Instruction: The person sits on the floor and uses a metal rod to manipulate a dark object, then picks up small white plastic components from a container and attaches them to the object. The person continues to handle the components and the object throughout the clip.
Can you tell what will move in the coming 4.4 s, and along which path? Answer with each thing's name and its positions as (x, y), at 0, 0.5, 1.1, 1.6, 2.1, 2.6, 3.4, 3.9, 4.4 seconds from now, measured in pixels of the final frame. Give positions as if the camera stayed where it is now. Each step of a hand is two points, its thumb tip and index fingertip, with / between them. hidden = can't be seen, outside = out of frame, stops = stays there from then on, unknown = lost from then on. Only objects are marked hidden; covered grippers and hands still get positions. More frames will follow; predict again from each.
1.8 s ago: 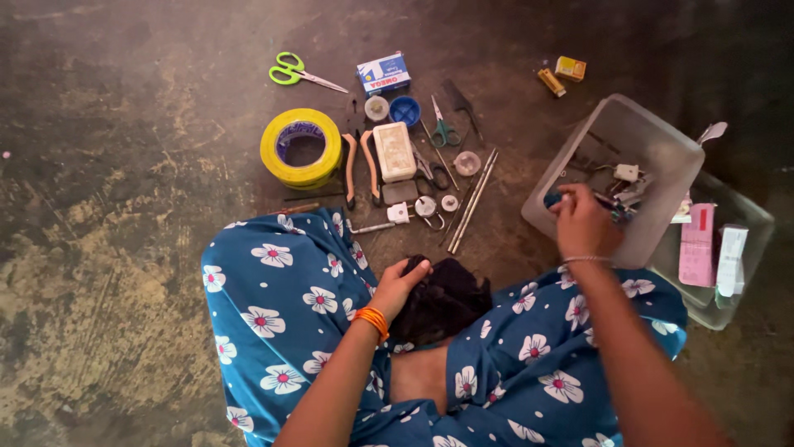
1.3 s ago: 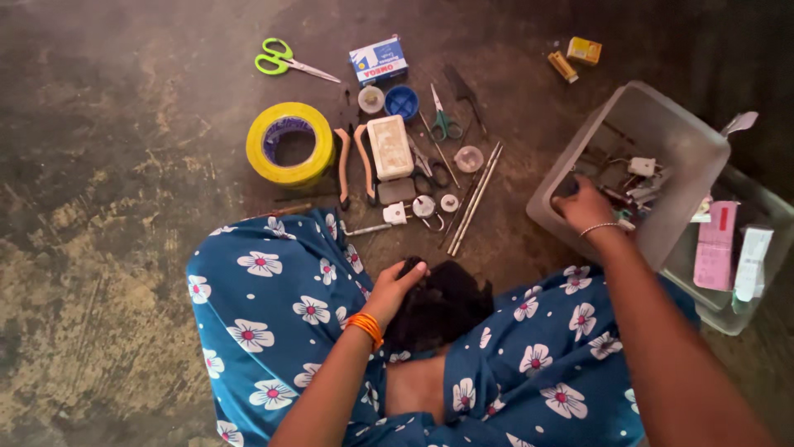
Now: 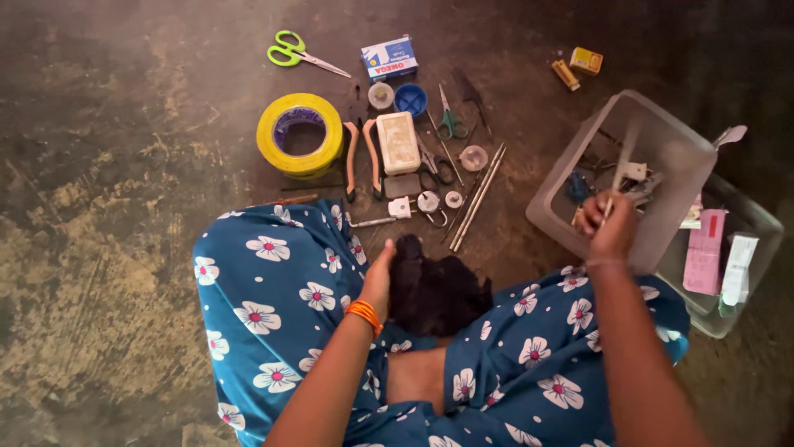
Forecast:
black cloth: (437, 292) (432, 299) (429, 300) (437, 291) (425, 295) (430, 293) (429, 295) (416, 285) (420, 284)
long pointed metal rod: (620, 171) (484, 228) (482, 226) (525, 234) (396, 248) (389, 245) (379, 230) (377, 256) (401, 269)
left hand: (390, 244)/(414, 249) (426, 272)/(434, 258) (450, 318)/(426, 295) (424, 263)/(426, 259) (431, 280)/(430, 262) (419, 268)/(418, 250) (436, 276)/(434, 264) (386, 231)/(392, 240) (392, 237)/(392, 234)
right hand: (617, 192)/(604, 207) (456, 273)/(454, 278) (449, 279)/(447, 279) (493, 260)/(480, 264) (442, 288)/(437, 271) (447, 286)/(450, 282) (435, 285)/(444, 286) (429, 295)/(437, 302) (461, 286)/(464, 295)

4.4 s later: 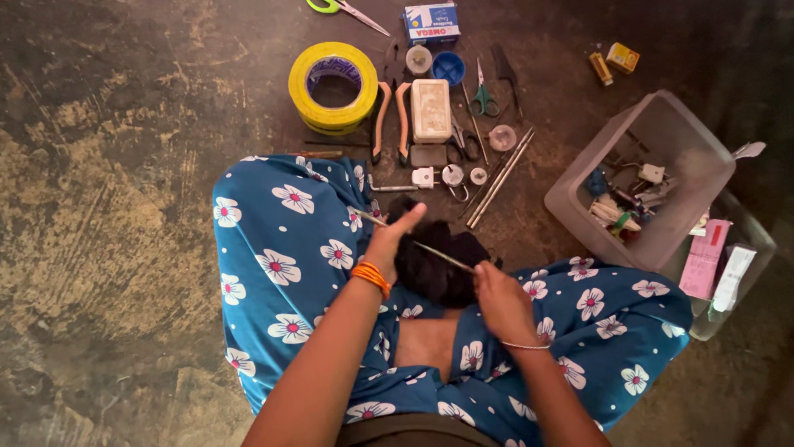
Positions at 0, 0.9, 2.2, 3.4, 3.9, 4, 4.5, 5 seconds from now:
black cloth: (439, 261) (432, 251) (440, 254) (445, 252) (435, 245) (436, 244) (438, 246) (440, 252)
long pointed metal rod: (419, 245) (432, 233) (466, 223) (443, 230) (448, 255) (447, 252) (450, 252) (423, 224)
left hand: (419, 210)/(415, 208) (359, 188)/(381, 194) (420, 217)/(413, 204) (426, 225)/(426, 208) (400, 208)/(412, 208) (395, 206)/(406, 203) (399, 206)/(418, 206) (418, 222)/(425, 211)
right hand: (479, 268)/(478, 277) (482, 265)/(481, 268) (489, 256)/(483, 258) (472, 265)/(470, 259) (467, 273)/(467, 267) (469, 271)/(469, 266) (473, 269)/(471, 269) (473, 270)/(473, 261)

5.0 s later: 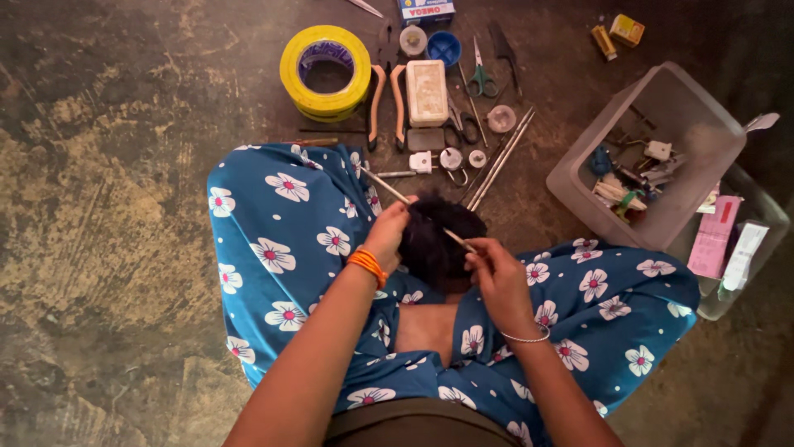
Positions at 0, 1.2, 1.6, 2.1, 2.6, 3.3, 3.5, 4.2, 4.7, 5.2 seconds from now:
black cloth: (438, 240) (444, 257) (446, 254) (446, 259) (443, 253) (447, 247) (446, 248) (479, 247) (459, 249) (454, 249)
long pointed metal rod: (418, 211) (410, 201) (396, 197) (424, 216) (381, 188) (424, 221) (424, 217) (491, 220) (459, 221) (492, 236)
left hand: (415, 210)/(422, 199) (436, 213)/(445, 221) (412, 200)/(415, 199) (435, 220)/(439, 227) (393, 191)/(402, 200) (436, 232)/(439, 242) (436, 232)/(438, 239) (477, 257)/(482, 259) (454, 254)/(457, 232) (467, 272)/(460, 256)
right hand: (470, 256)/(470, 246) (472, 262)/(465, 236) (475, 256)/(476, 235) (469, 267)/(460, 246) (470, 256)/(478, 214) (468, 237)/(487, 221) (458, 241)/(469, 238) (521, 239)/(508, 228) (498, 243)/(480, 243) (492, 242)/(480, 237)

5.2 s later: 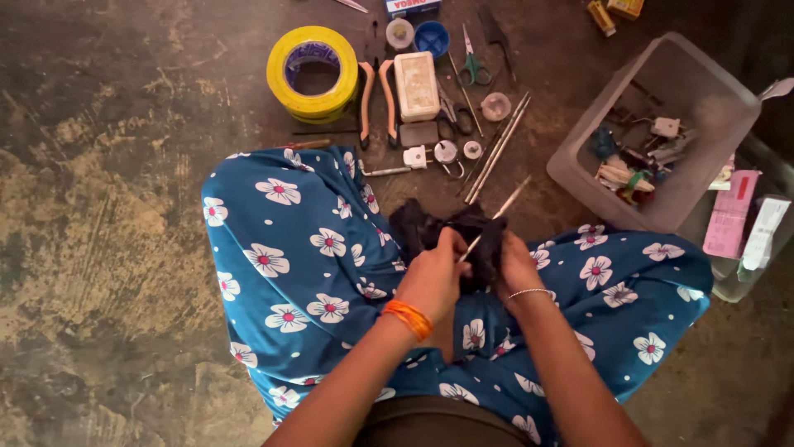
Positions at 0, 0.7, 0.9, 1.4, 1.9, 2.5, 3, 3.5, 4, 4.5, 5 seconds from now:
black cloth: (457, 240) (456, 240) (455, 236) (463, 238) (459, 236) (459, 257) (451, 257) (472, 248) (463, 258) (465, 261) (438, 235)
long pointed metal rod: (489, 225) (466, 238) (476, 226) (472, 250) (476, 240) (451, 257) (473, 157) (476, 133) (508, 141) (500, 145) (494, 147)
left hand: (466, 263)/(458, 247) (440, 276)/(437, 262) (454, 259)/(451, 254) (443, 273)/(450, 287) (468, 271)/(448, 262) (475, 209)/(454, 202) (486, 142)/(472, 144) (490, 168)/(493, 164) (511, 180)/(510, 173) (517, 180)/(510, 172) (503, 177)/(500, 174)
right hand: (495, 230)/(482, 226) (496, 230)/(487, 224) (490, 230)/(478, 225) (520, 224)/(501, 213) (497, 226)/(479, 223) (463, 238)/(451, 226) (469, 234)/(455, 231) (478, 231)/(469, 219) (462, 245)/(456, 242) (454, 247)/(449, 240) (454, 243)/(453, 243)

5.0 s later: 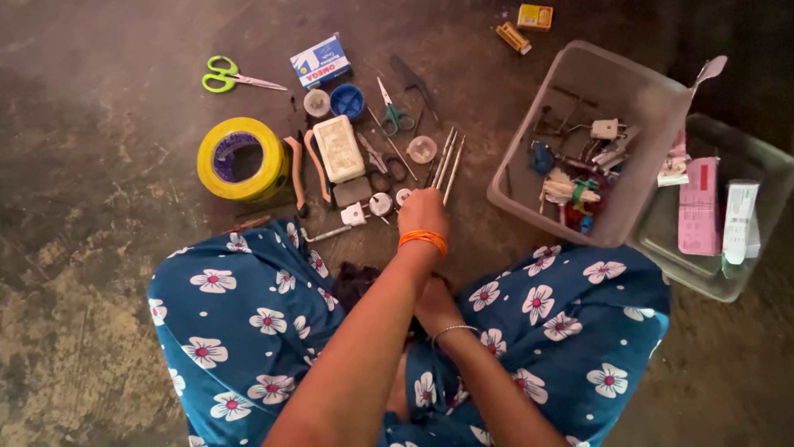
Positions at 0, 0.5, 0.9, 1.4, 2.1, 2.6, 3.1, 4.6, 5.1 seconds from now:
black cloth: (366, 288) (400, 307) (383, 318) (377, 319) (377, 319) (377, 319) (377, 319) (366, 320) (367, 319)
long pointed metal rod: (437, 176) (436, 173) (413, 193) stops
left hand: (437, 211)/(435, 208) (440, 205)/(427, 203) (382, 277)/(373, 278) (380, 284)/(377, 250) (380, 285)/(377, 253) (377, 284)/(382, 266) (379, 285)/(385, 262) (349, 283)/(341, 285) (367, 296)/(358, 291)
right hand: (400, 286)/(403, 284) (406, 289)/(405, 276) (402, 282)/(411, 264) (420, 272)/(429, 245) (413, 274)/(418, 240) (412, 274)/(420, 241) (413, 274)/(420, 242) (380, 293)/(381, 284) (448, 201)/(460, 190)

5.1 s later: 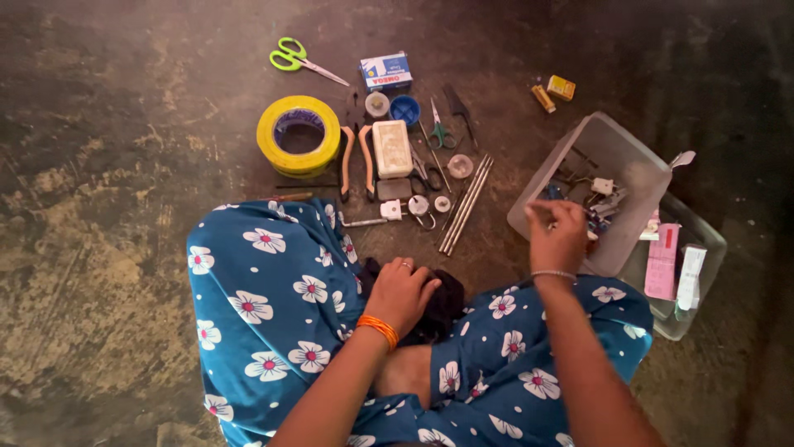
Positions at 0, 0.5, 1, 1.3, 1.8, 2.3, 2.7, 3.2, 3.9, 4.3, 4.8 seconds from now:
clear plastic container of small parts: (591, 195) (589, 196) (591, 187) (597, 192) (592, 198) (575, 215) stops
small thin metal pin: hidden hidden hidden hidden hidden hidden hidden (517, 234) (466, 278) (455, 271) (443, 282)
left hand: (438, 282)/(425, 278) (436, 280)/(426, 277) (434, 281)/(427, 279) (436, 281)/(428, 280) (435, 280)/(426, 280) (438, 278)/(428, 275) (432, 267)/(425, 257) (422, 261)/(417, 252) (448, 309)/(433, 287) (385, 251)/(384, 248) (437, 303)/(441, 281)
right hand: (524, 214)/(536, 207) (518, 239)/(535, 233) (577, 246)/(579, 240) (623, 257)/(624, 254) (519, 225)/(532, 209) (524, 235)/(529, 251) (529, 235)/(530, 226) (519, 233)/(523, 224) (486, 276)/(495, 272) (481, 271)/(481, 264) (453, 289)/(453, 284)

